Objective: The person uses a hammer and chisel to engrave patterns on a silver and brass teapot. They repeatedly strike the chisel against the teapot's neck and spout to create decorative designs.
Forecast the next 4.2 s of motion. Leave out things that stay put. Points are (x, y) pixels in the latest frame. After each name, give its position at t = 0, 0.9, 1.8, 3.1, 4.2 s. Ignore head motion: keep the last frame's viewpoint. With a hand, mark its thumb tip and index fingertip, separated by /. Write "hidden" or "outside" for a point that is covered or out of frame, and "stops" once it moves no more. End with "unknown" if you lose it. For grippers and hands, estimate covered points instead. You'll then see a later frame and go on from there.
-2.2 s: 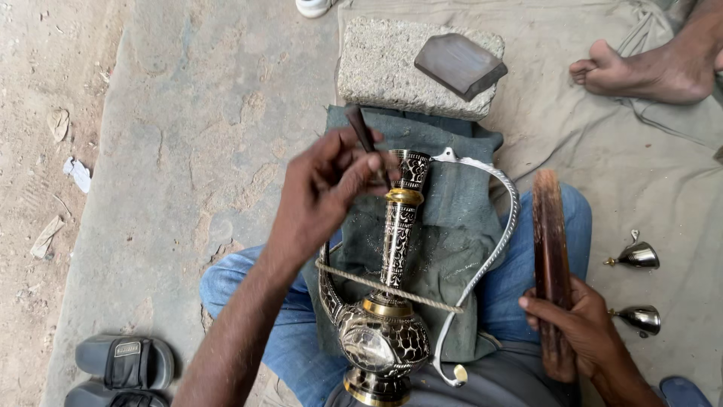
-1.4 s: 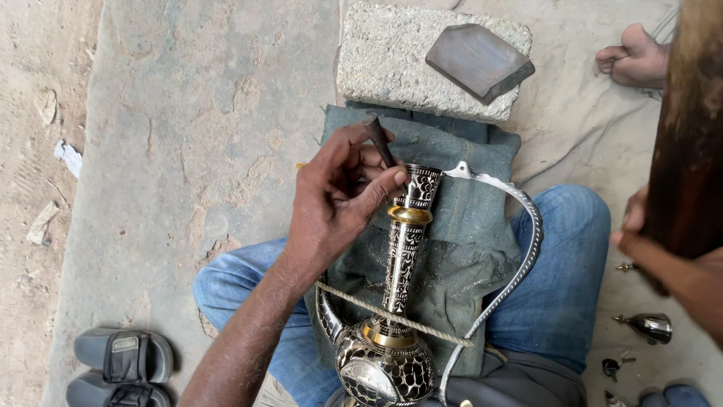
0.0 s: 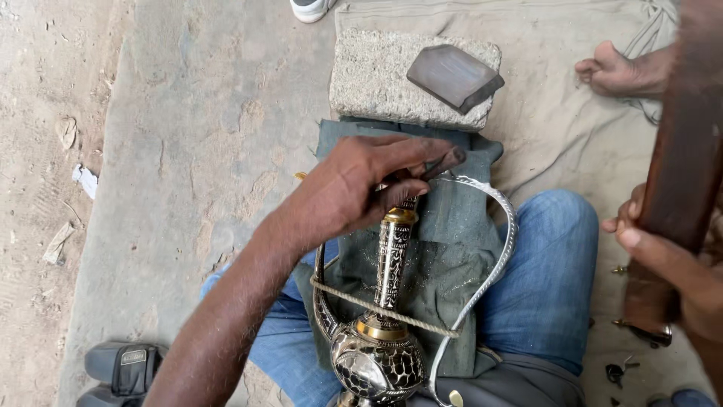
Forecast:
small steel chisel: (437, 167) (458, 169) (444, 158) (439, 150) (380, 155)
wooden stick mallet: (681, 181) (579, 218) (599, 181) (590, 143) (600, 254)
left hand: (424, 189)/(448, 145) (431, 196)/(456, 154) (440, 181)/(460, 133) (439, 175)/(450, 121) (391, 180)/(382, 149)
right hand: (610, 227)/(621, 202) (567, 288)/(577, 263) (583, 243)/(604, 225) (616, 208)/(644, 204) (585, 287)/(592, 259)

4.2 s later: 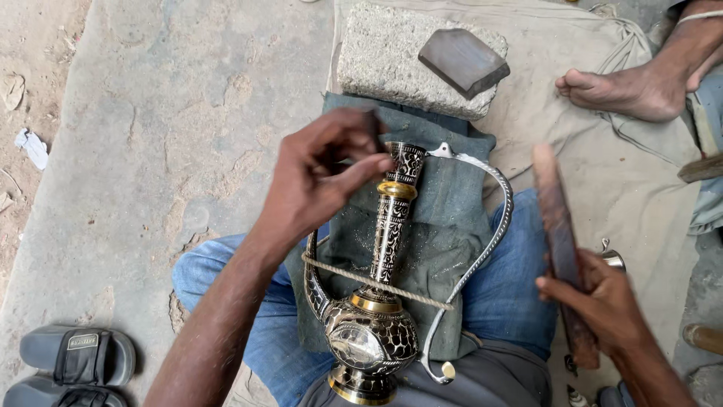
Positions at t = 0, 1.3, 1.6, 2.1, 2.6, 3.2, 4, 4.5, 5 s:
engraved silver and brass teapot: (382, 271) (382, 271) (382, 271) (383, 269) (396, 270) (398, 275) stops
small steel chisel: (376, 138) (442, 144) (441, 139) (379, 372) (495, 388) (433, 368) (416, 189) (415, 204) (452, 230)
wooden stick mallet: (564, 254) (563, 154) (634, 179) (560, 270) (541, 258) (542, 260) (574, 282) (586, 258) (657, 255)
left hand: (385, 164)/(379, 133) (435, 165)/(457, 115) (432, 163)/(447, 125) (392, 361)/(393, 347) (454, 370)/(478, 354) (438, 355)/(450, 344) (408, 224)/(419, 181) (408, 232)/(413, 203) (441, 252)/(467, 213)
right hand: (549, 284)/(556, 260) (599, 201)/(594, 171) (595, 197)/(594, 166) (528, 304)/(537, 273) (512, 289)/(522, 259) (513, 292)/(521, 263) (517, 307)/(524, 271) (533, 315)/(550, 283) (589, 339)/(601, 302)

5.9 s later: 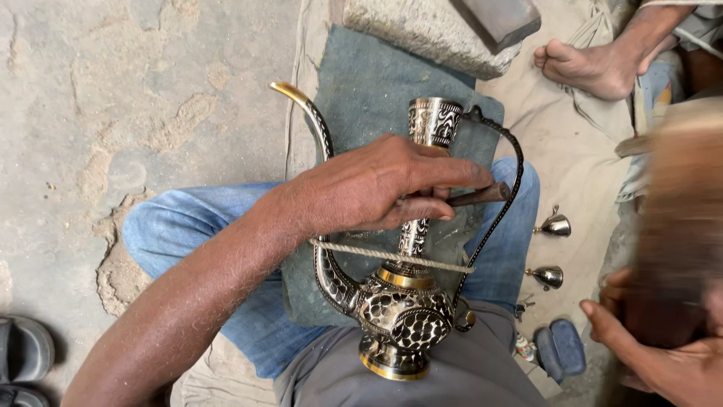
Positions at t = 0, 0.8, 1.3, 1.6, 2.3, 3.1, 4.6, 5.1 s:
small steel chisel: (472, 198) (479, 210) (482, 213) (483, 215) (482, 214) (487, 199) (472, 194) (477, 200)
wooden stick mallet: (672, 249) (599, 276) (687, 301) (680, 303) (646, 295) (599, 281) (585, 260) (654, 281)
left hand: (456, 216)/(492, 183) (461, 229)/(505, 195) (461, 231)/(508, 194) (462, 233)/(512, 197) (460, 229)/(509, 198) (467, 212)/(502, 188) (453, 212)/(492, 178) (462, 222)/(506, 184)
right hand: (587, 325)/(604, 297) (601, 334)/(621, 317) (623, 344)/(638, 327) (628, 348)/(628, 324) (623, 348)/(653, 326) (545, 319)/(564, 298) (553, 314)/(570, 281) (572, 322)/(599, 299)

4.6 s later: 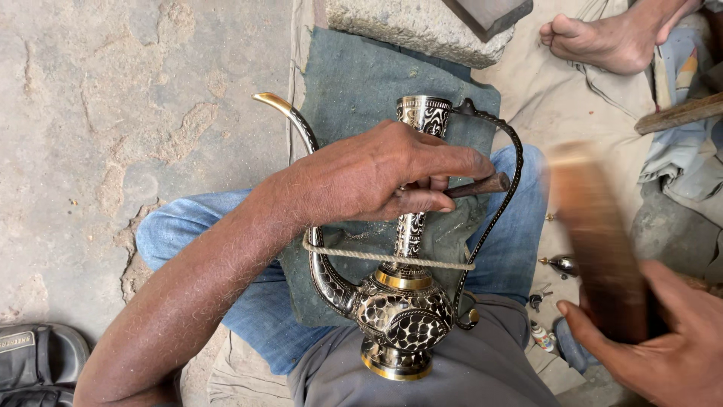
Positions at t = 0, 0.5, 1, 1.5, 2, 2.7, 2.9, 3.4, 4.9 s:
small steel chisel: (472, 189) (477, 195) (478, 198) (474, 200) (475, 202) (476, 200) (474, 203) (452, 154) (421, 187)
wooden stick mallet: (601, 249) (679, 268) (684, 267) (645, 266) (679, 335) (665, 335) (606, 282) (608, 257) (493, 172)
left hand: (454, 208)/(492, 171) (462, 218)/(506, 178) (463, 220)/(503, 182) (458, 219)/(502, 185) (460, 219)/(508, 187) (461, 218)/(509, 184) (455, 216)/(503, 189) (445, 184)/(468, 149) (415, 210)/(428, 171)
right hand: (568, 306)/(585, 271) (592, 312)/(619, 288) (584, 316)/(610, 275) (616, 313)/(633, 302) (608, 323)/(624, 314) (600, 309)/(637, 292) (567, 308)/(596, 285) (539, 281)/(554, 264) (512, 206)/(513, 187)

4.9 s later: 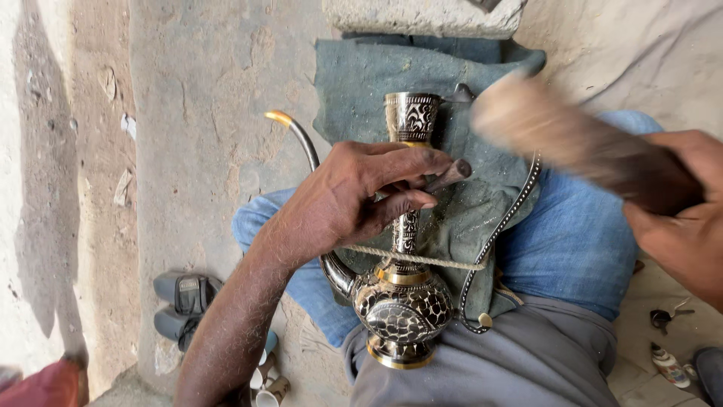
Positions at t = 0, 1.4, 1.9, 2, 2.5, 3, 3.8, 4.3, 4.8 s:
engraved silver and brass teapot: (406, 240) (406, 240) (406, 240) (406, 240) (415, 174) (409, 155) (409, 155) (409, 155) (484, 154)
small steel chisel: (443, 180) (448, 177) (284, 202) (292, 212) (350, 266) (417, 330) (440, 297) hidden hidden
wooden stick mallet: (587, 149) (558, 174) (549, 255) (539, 236) (526, 264) (511, 297) stops
rope loop: (407, 258) (407, 258) (407, 258) (407, 258) (416, 194) (438, 295) (474, 287) (440, 335) (389, 310)
left hand: (434, 204)/(452, 162) (443, 197)/(467, 156) (305, 204)/(297, 197) (308, 205)/(302, 190) (337, 156)/(341, 159) (431, 320)/(428, 294) (440, 294)/(456, 248) (431, 339)/(441, 309) (448, 314)/(457, 292)
right hand: (626, 191)/(630, 166) (604, 215)/(612, 196) (568, 278)/(573, 245) (541, 273)/(537, 245) (479, 240)/(472, 217) (463, 236)/(464, 205) (521, 209)/(518, 209) (427, 165)/(442, 147) (491, 129)/(540, 88)

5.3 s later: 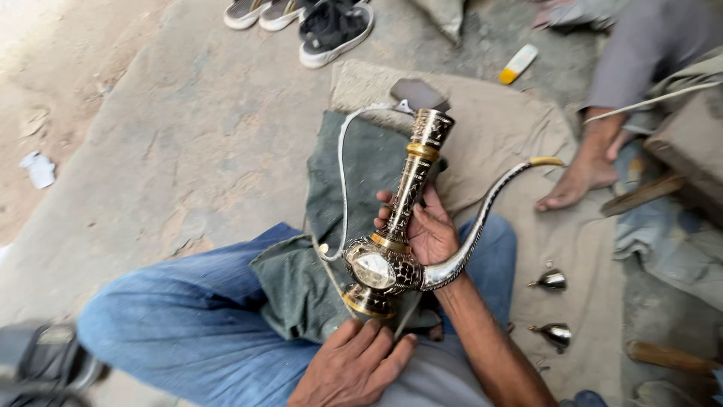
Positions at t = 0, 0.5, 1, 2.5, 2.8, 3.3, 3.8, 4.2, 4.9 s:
engraved silver and brass teapot: (400, 217) (386, 223) (375, 225) (350, 248) (342, 252) (341, 252) (348, 239) stops
small steel chisel: hidden hidden hidden (283, 248) (279, 248) (275, 246) (251, 220) (323, 151) (368, 141)
wooden stick mallet: (435, 330) (435, 330) (435, 330) (435, 330) (435, 330) (435, 330) (424, 345) (419, 351) (510, 263)
rope loop: (356, 317) (344, 270) (420, 265) (359, 304) (355, 303) (356, 246) (369, 244) stops
left hand: (388, 363)/(408, 335) (376, 321)/(380, 296) (368, 295)/(356, 276) (300, 254)/(296, 232) (292, 258)/(286, 236) (280, 247)/(278, 232) (262, 223)/(260, 208) (337, 171)/(334, 160) (366, 164)/(364, 146)
right hand: (415, 200)/(408, 168) (442, 271)/(432, 248) (434, 282)/(449, 280) (412, 305)/(405, 292) (388, 306)/(383, 297) (384, 259)/(375, 246) (413, 317)/(410, 279) (405, 312)/(401, 288) (468, 299)/(481, 278)

